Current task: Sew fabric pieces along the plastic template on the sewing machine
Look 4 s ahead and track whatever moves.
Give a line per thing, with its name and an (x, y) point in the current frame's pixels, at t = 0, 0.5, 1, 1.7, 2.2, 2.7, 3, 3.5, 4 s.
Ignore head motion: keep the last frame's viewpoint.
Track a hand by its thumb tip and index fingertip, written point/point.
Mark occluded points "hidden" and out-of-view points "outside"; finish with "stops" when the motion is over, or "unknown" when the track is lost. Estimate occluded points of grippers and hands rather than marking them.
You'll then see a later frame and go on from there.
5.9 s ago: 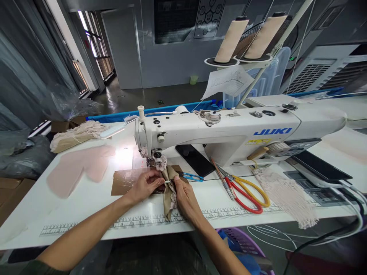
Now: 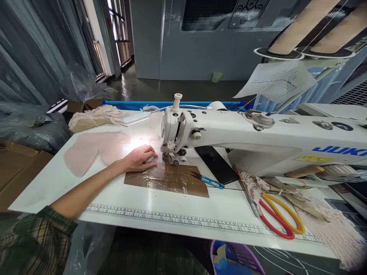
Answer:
sheer pink fabric piece: (154, 159) (159, 165) (161, 168) (160, 168) (161, 166) (162, 166) (160, 166) (160, 164) (159, 158)
left hand: (157, 164)/(157, 158) (156, 173)/(158, 173) (158, 170)/(157, 172) (158, 180)/(159, 178) (157, 173)/(158, 177) (159, 169)/(161, 171) (159, 171)/(160, 174) (155, 180)/(158, 177) (157, 174)/(161, 169)

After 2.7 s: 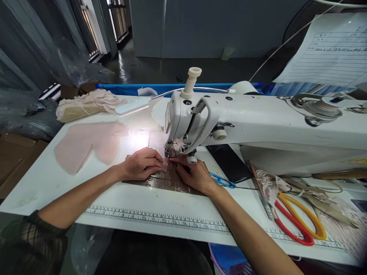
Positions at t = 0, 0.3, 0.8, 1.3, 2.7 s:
sheer pink fabric piece: (163, 163) (162, 163) (162, 160) (161, 153) (158, 140)
left hand: (161, 167)/(162, 170) (161, 170)/(162, 173) (156, 179)/(159, 176) (159, 172)/(163, 166) (162, 169)/(162, 157)
right hand: (178, 164)/(168, 159) (176, 167)/(166, 159) (174, 170)/(165, 164) (173, 166)/(166, 158) (184, 155)/(179, 161)

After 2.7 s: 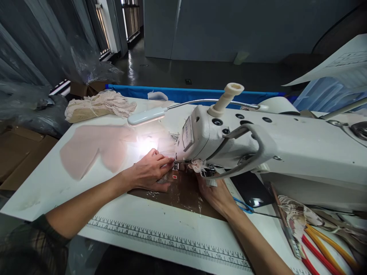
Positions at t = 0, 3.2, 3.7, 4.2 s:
sheer pink fabric piece: (166, 149) (168, 142) stops
left hand: (171, 183)/(171, 169) (77, 116)/(76, 120) (50, 119)/(55, 118) (50, 121)/(55, 121)

